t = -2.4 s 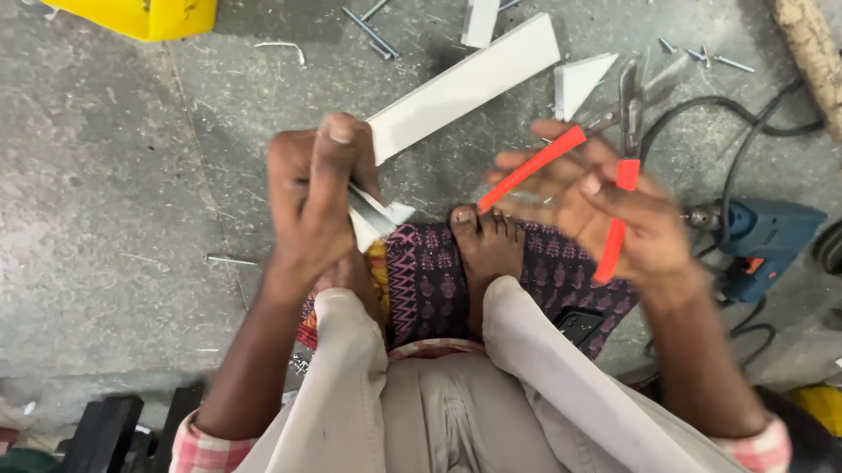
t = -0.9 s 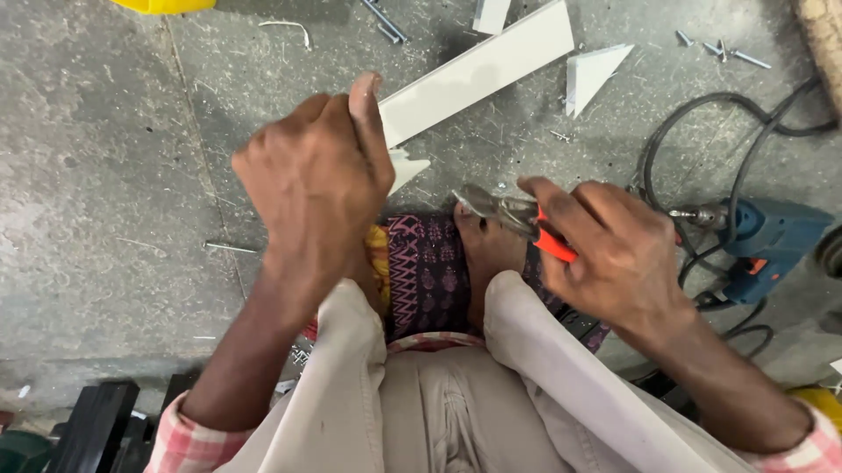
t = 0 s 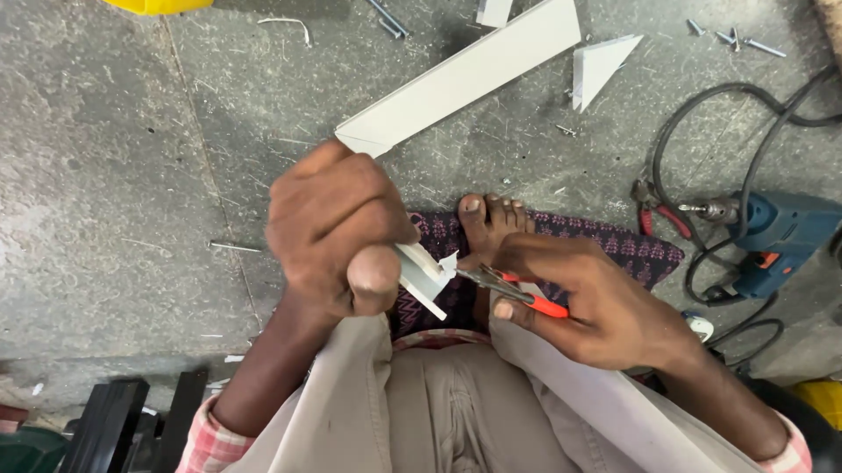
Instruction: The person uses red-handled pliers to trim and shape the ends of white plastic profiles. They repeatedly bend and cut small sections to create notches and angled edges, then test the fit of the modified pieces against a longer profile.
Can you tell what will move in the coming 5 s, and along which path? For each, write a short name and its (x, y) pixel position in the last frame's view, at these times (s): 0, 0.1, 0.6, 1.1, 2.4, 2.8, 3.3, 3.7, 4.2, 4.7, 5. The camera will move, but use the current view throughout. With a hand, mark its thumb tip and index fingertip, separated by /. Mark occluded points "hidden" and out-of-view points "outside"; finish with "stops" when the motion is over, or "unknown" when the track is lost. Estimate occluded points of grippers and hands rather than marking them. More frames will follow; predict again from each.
red-handled pliers: (513, 289) (511, 287) (541, 261) (652, 135) (525, 283) (536, 259) (502, 246) (488, 219) (486, 200) (494, 195) (494, 195)
short white mitred profile piece: (421, 273) (423, 273) (439, 267) (388, 258) (436, 295) (426, 263) (411, 209) (408, 181) (415, 164) (429, 160) (434, 160)
left hand: (389, 260)/(397, 239) (395, 304)/(389, 251) (480, 241)/(471, 224) (399, 181)/(388, 245) (432, 270)/(409, 247) (405, 222)/(403, 219) (346, 172)/(374, 186) (336, 172)/(353, 169) (334, 110)/(363, 118) (352, 100)/(381, 74) (369, 102)/(386, 61)
right hand: (499, 313)/(501, 282) (498, 307)/(509, 281) (564, 232)/(555, 198) (619, 195)/(590, 114) (560, 267)/(535, 225) (533, 274)/(524, 210) (524, 233)/(513, 172) (509, 223)/(511, 148) (492, 217)/(493, 131) (526, 210)/(502, 129) (501, 202)/(504, 140)

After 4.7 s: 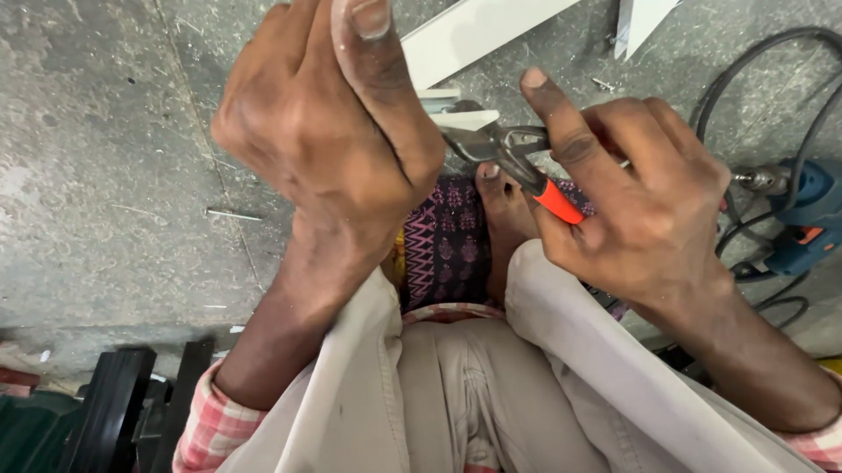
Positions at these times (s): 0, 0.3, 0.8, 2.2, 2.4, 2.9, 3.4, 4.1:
red-handled pliers: (518, 158) (519, 158) (518, 157) (505, 104) (499, 85) (483, 127) (480, 132) (505, 123)
short white mitred profile piece: (445, 110) (450, 111) (454, 104) (445, 88) (440, 72) (407, 103) (392, 106) (432, 118)
left hand: (345, 24)/outside (368, 31)/outside (405, 37)/(409, 7) (393, 27)/(391, 27) (381, 14)/outside (355, 76)/(370, 77) (329, 65)/(361, 84) (384, 56)/(387, 94)
right hand: (554, 176)/(532, 75) (525, 167)/(534, 89) (542, 159)/(530, 102) (525, 111)/(539, 97) (520, 91)/(534, 87) (511, 118)/(519, 91) (495, 154)/(515, 53) (538, 183)/(534, 54)

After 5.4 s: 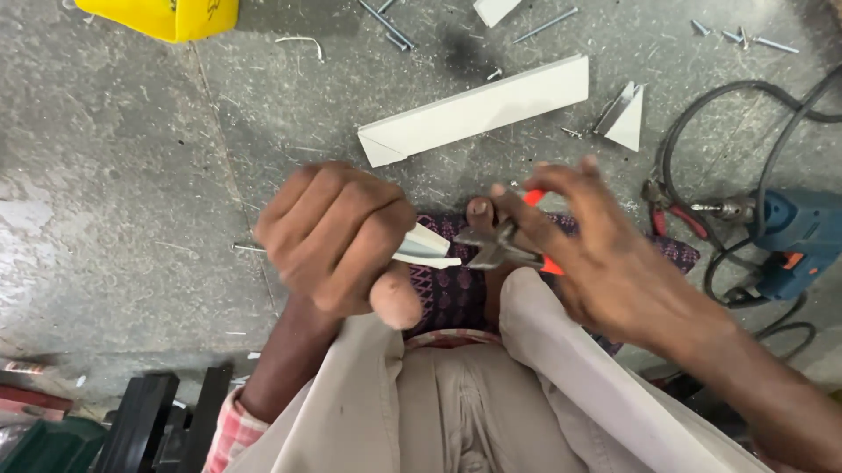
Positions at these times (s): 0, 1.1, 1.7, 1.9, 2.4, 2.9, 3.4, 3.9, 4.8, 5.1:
red-handled pliers: (513, 243) (559, 177) (548, 173) (523, 199) (520, 178) (519, 187) (515, 173) (509, 154) (511, 143) (628, 117)
short white mitred profile piece: (424, 247) hidden (446, 132) (452, 150) (446, 142) (465, 165) (442, 152) (428, 149) (435, 134) (306, 143)
left hand: (409, 313)/(394, 220) (460, 81)/(425, 126) (424, 37)/(405, 75) (391, 70)/(413, 121) (410, 116)/(400, 102) (433, 147)/(415, 134) (394, 143)/(389, 121) (405, 140)/(386, 128) (399, 96)/(395, 105) (217, 91)/(314, 113)
right hand: (569, 260)/(495, 188) (635, 219)/(559, 144) (581, 221)/(534, 128) (536, 232)/(517, 146) (533, 206)/(538, 125) (516, 193)/(524, 128) (535, 186)/(526, 130) (532, 153)/(514, 112) (557, 185)/(491, 81) (601, 213)/(550, 151)

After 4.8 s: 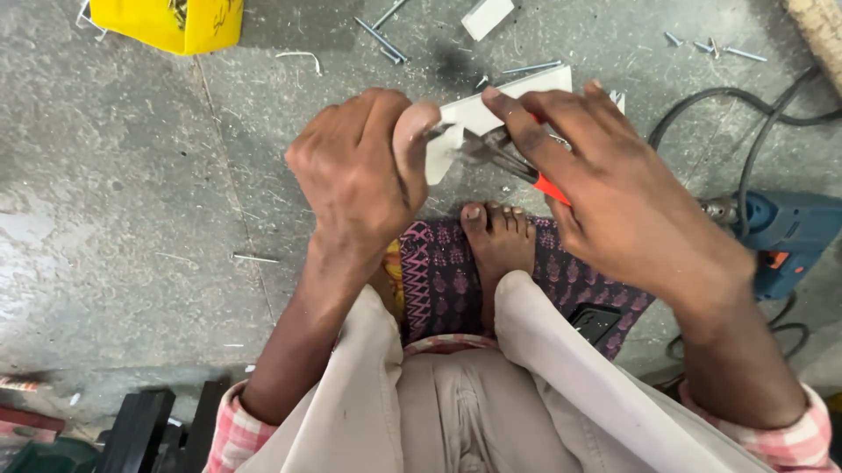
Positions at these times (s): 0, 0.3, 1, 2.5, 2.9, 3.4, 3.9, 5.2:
red-handled pliers: (510, 158) (615, 134) (513, 204) (512, 220) (508, 204) (516, 213) (481, 192) (481, 199)
short white mitred profile piece: (442, 148) (328, 154) (422, 140) (455, 188) (461, 176) (473, 175) (417, 168) (431, 169)
left hand: (412, 113)/(406, 123) (257, 106)/(333, 129) (419, 150)/(400, 104) (447, 209)/(426, 191) (460, 201)/(441, 171) (468, 198)/(452, 168) (310, 147)/(392, 141) (397, 117)/(391, 81)
right hand: (553, 197)/(493, 102) (594, 221)/(546, 164) (514, 262)/(525, 143) (514, 226)/(509, 151) (502, 223)/(509, 137) (496, 229)/(508, 142) (473, 215)/(499, 128) (477, 229)/(462, 216)

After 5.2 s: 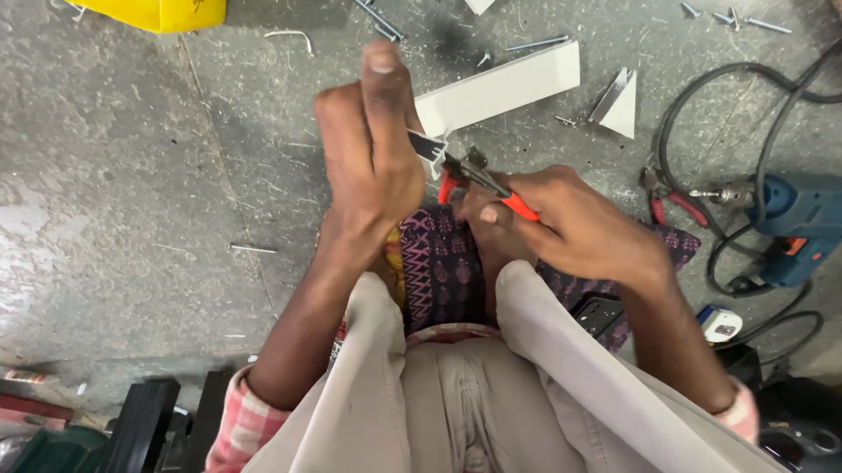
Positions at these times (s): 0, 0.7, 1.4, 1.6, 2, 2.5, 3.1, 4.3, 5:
red-handled pliers: (480, 181) (464, 194) (484, 205) (648, 164) (578, 170) (564, 146) (658, 36) (658, 13) (658, 13)
short white mitred profile piece: (426, 151) (449, 158) (451, 173) (319, 144) (365, 183) (339, 108) (415, 161) (566, 151) (620, 151)
long white plastic profile: (476, 96) (476, 96) (476, 96) (476, 96) (476, 96) (476, 96) (476, 96) (442, 121) (512, 138)
left hand: (389, 96)/(380, 56) (407, 108)/(400, 65) (409, 120)/(418, 133) (286, 76)/(305, 76) (306, 77)/(367, 173) (276, 50)/(338, 88) (375, 127)/(414, 109) (507, 121)/(531, 57) (480, 172)/(468, 128)
right hand: (476, 213)/(461, 199) (453, 227)/(459, 202) (449, 230)/(477, 215) (590, 171)/(590, 152) (566, 178)/(531, 138) (553, 180)/(531, 152) (654, 120)/(659, 91) (585, 161)/(564, 122) (625, 172)/(618, 121)

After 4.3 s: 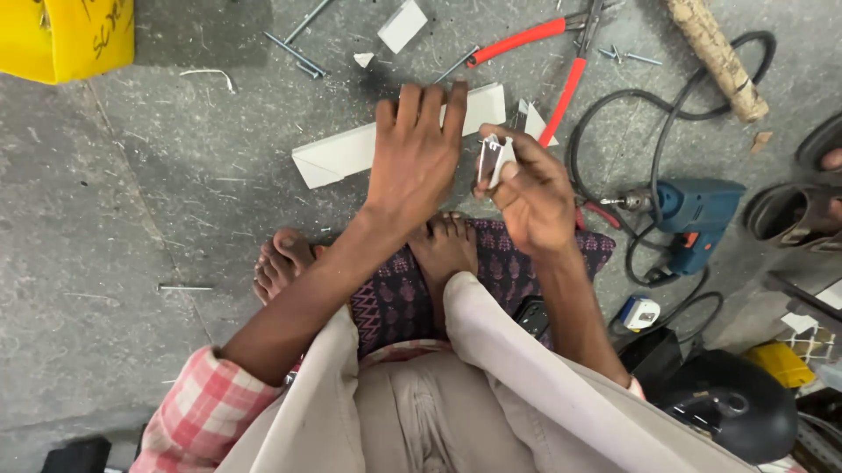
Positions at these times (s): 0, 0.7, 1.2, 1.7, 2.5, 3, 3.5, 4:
short white mitred profile piece: (495, 162) (535, 157) (489, 199) (513, 243) (510, 235) (508, 228) (521, 249) (518, 256)
long white plastic profile: (382, 141) (440, 148) (407, 218) (419, 223) (396, 214) (394, 215) (387, 216) (388, 210)
left hand: (441, 139)/(455, 80) (414, 181)/(398, 140) (435, 250)/(433, 142) (417, 258)/(453, 200) (426, 251)/(452, 193) (434, 250)/(449, 190) (434, 244)/(452, 199) (433, 244)/(452, 211)
right hand: (511, 169)/(491, 136) (540, 174)/(531, 131) (491, 227)/(484, 177) (495, 244)/(504, 198) (467, 226)/(495, 196) (466, 228)/(492, 193) (515, 274)/(517, 216) (498, 270)/(510, 225)

